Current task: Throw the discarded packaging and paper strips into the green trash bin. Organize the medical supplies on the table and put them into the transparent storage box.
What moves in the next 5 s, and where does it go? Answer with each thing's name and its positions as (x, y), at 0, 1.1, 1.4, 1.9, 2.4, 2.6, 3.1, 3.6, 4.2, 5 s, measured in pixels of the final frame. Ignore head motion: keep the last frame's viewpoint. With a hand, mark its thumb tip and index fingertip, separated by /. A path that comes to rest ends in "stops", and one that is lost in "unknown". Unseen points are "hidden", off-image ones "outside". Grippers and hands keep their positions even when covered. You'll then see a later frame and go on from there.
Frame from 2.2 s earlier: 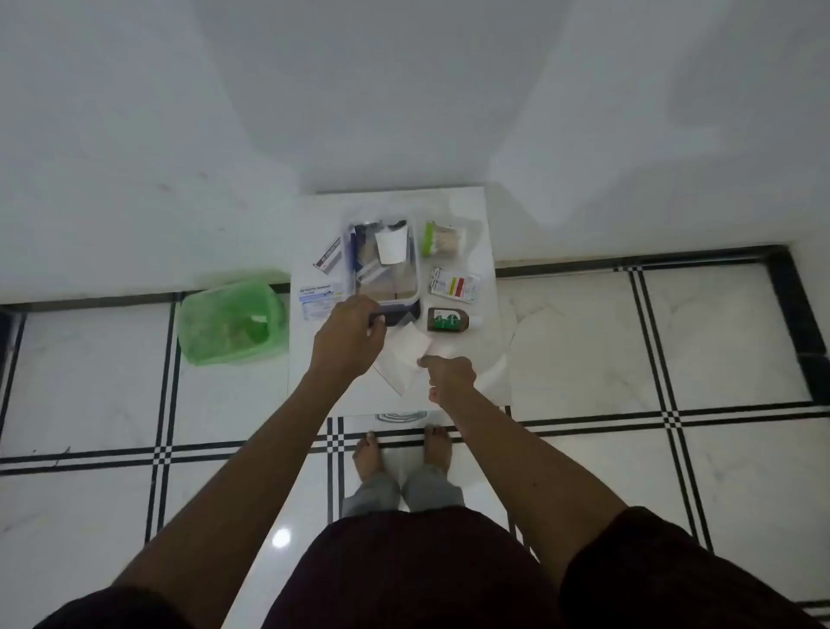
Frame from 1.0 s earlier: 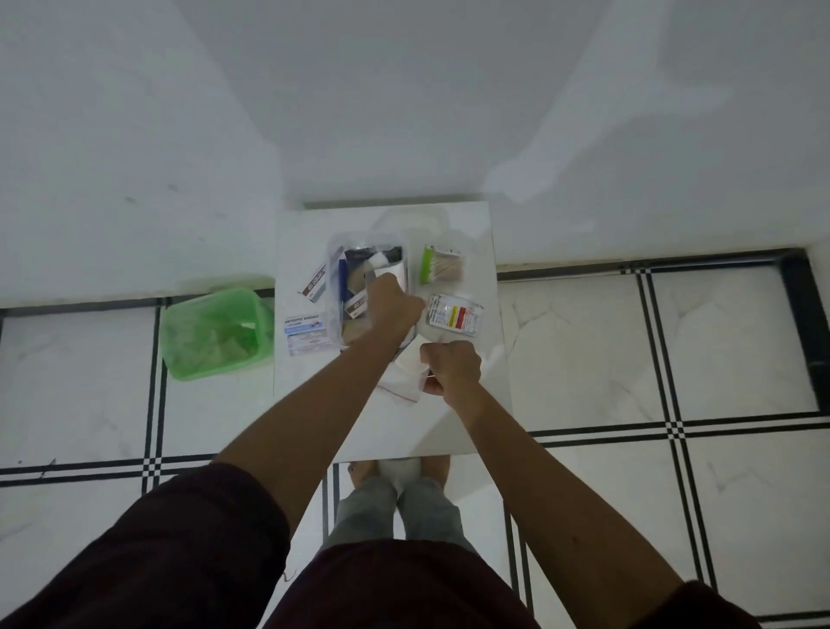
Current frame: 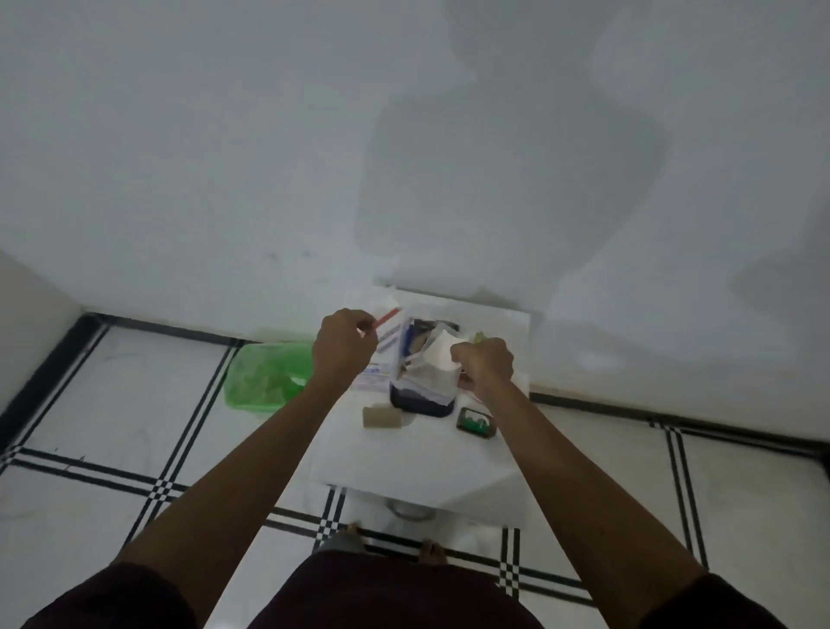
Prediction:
white paper wrapper: (440, 354) (297, 378) (292, 385) stops
pink and white paper packet: (385, 319) (255, 359) (264, 363) hidden hidden hidden hidden hidden hidden hidden
tan bandage roll: (381, 416) (381, 416) (381, 416) (381, 416) (381, 416) (381, 416) (384, 410) (379, 424) (364, 360) (430, 346)
brown bottle with green label: (476, 423) (476, 423) (476, 423) (476, 423) (476, 423) (476, 423) (476, 419) (475, 433) (468, 367) (417, 384)
left hand: (370, 331)/(376, 330) (244, 387)/(246, 382) (261, 382)/(259, 384) (244, 362)/(244, 360) (336, 378)/(335, 370) (366, 404)/(370, 389) (371, 427)/(378, 404) (366, 434)/(368, 423) (360, 379)/(357, 361) (426, 347)/(427, 339)
right hand: (452, 355)/(462, 351) (284, 365)/(292, 370) (289, 375)/(296, 376) (274, 353)/(280, 352) (369, 368)/(372, 362) (407, 388)/(410, 379) (450, 436)/(455, 412) (474, 439)/(474, 413) (467, 382)/(467, 353) (433, 370)/(428, 375)

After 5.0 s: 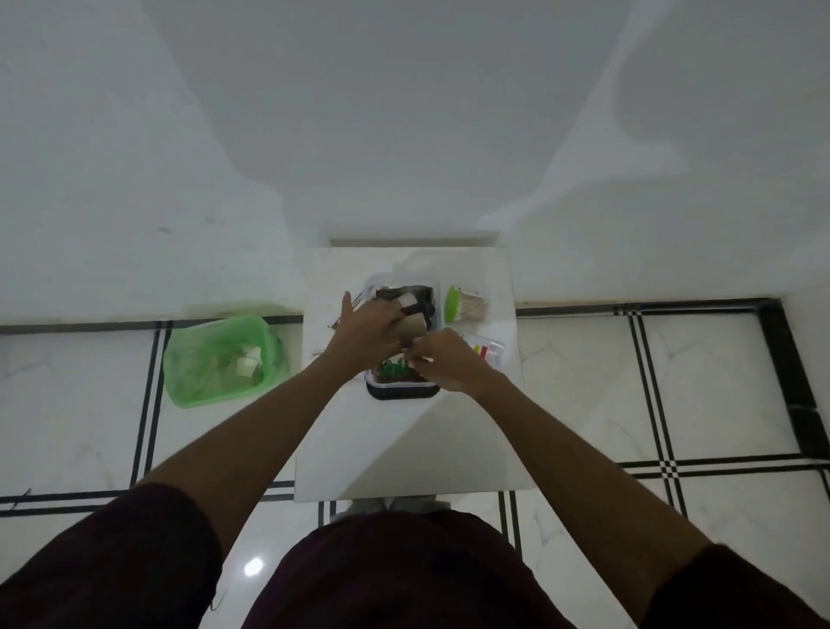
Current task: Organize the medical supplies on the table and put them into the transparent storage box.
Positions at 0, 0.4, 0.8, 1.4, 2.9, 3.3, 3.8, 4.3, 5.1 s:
cotton swab pack with green end: (466, 306) (465, 305) (462, 300) (392, 289) (407, 316) stops
long white ointment box: (349, 312) (349, 312) (355, 320) (353, 310) (407, 352) stops
pill strip with red and yellow stripes: (484, 350) (484, 350) (484, 350) (484, 350) (484, 350) (477, 350) (468, 349) (465, 346) (397, 337)
blue and white adhesive bandage sheet: (332, 365) (332, 365) (332, 365) (332, 365) (332, 365) (337, 362) (344, 360) (348, 362) (336, 338)
left hand: (403, 335)/(401, 321) (392, 339)/(398, 335) (365, 310)/(365, 297) (349, 326)/(336, 308) (378, 358)/(385, 338) (385, 359)/(376, 327) (345, 383)/(337, 349) (331, 366)/(339, 361) (320, 330)/(320, 323)
right hand: (417, 360)/(411, 365) (482, 320)/(476, 292) (465, 325)/(467, 296) (401, 310)/(397, 289) (431, 353)/(431, 342) (442, 344)/(440, 337) (473, 369)/(476, 341) (479, 348)/(477, 342) (404, 349)/(411, 345)

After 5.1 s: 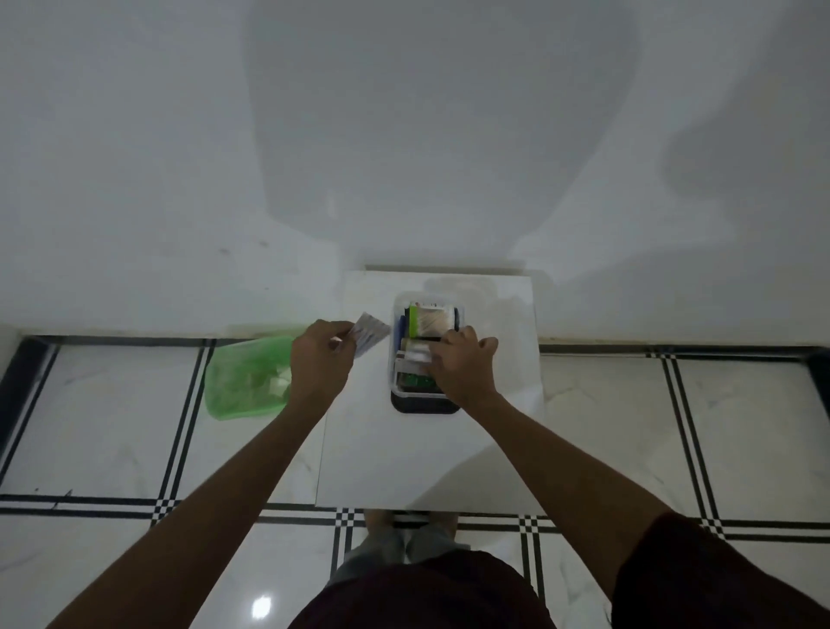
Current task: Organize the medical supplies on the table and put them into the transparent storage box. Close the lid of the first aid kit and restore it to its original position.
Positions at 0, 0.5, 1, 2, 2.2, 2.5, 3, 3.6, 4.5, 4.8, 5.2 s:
blue and white adhesive bandage sheet: (367, 333) (429, 354) (429, 362) (411, 344) (411, 344) (411, 344) (411, 344) (411, 344) hidden hidden hidden
transparent storage box: (427, 348) (427, 348) (427, 348) (402, 345) (396, 341) (419, 342) (417, 348) (415, 348) hidden hidden hidden
black first aid lid: (424, 403) (424, 403) (424, 403) (442, 366) (444, 362) (483, 354) (451, 337) (455, 340) (421, 344) stops
left hand: (352, 333)/(352, 328) (410, 332)/(410, 335) (416, 360)/(401, 348) (363, 376)/(359, 370) (360, 370)/(355, 366) (383, 366)/(378, 364) (386, 357)/(384, 355) (416, 368)/(410, 376) (397, 389)/(388, 397) (390, 390)/(385, 399) (379, 340)/(385, 361)
right hand: (427, 360)/(434, 358) (428, 356)/(422, 348) (437, 354)/(456, 337) (450, 387)/(458, 396) (468, 380)/(469, 389) (495, 353)/(496, 348) (410, 360)/(424, 353) (438, 363)/(483, 340) (448, 360)/(457, 358) (447, 365)/(457, 355) (449, 347)/(455, 356)

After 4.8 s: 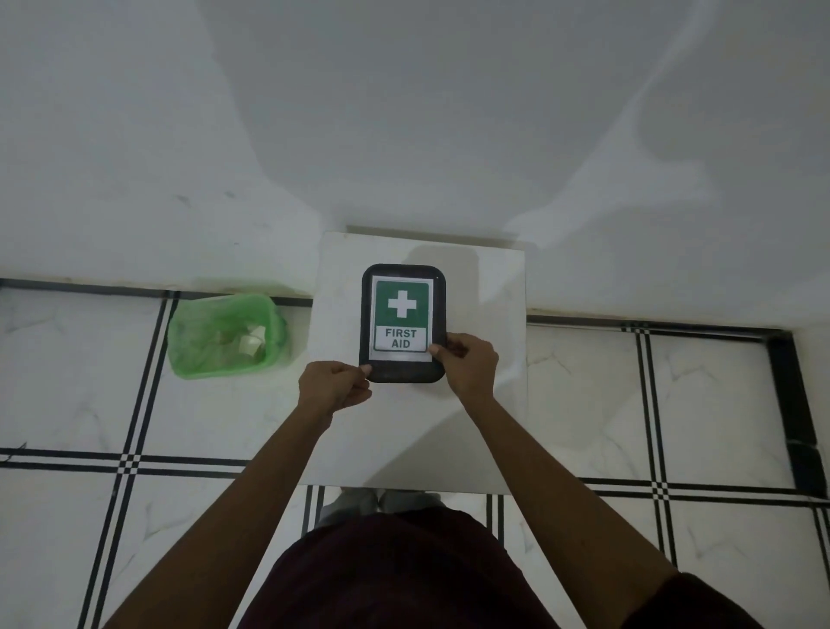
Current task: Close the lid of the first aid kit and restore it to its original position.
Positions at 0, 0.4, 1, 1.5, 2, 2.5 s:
left hand: (370, 372)/(364, 381) (360, 319)/(365, 340) (374, 302)/(369, 320) (369, 277)/(373, 300) (397, 285)/(385, 259) (393, 292)/(382, 260)
right hand: (432, 347)/(443, 337) (435, 328)/(441, 337) (440, 316)/(441, 327) (447, 281)/(448, 297) (417, 290)/(435, 265) (425, 289)/(441, 265)

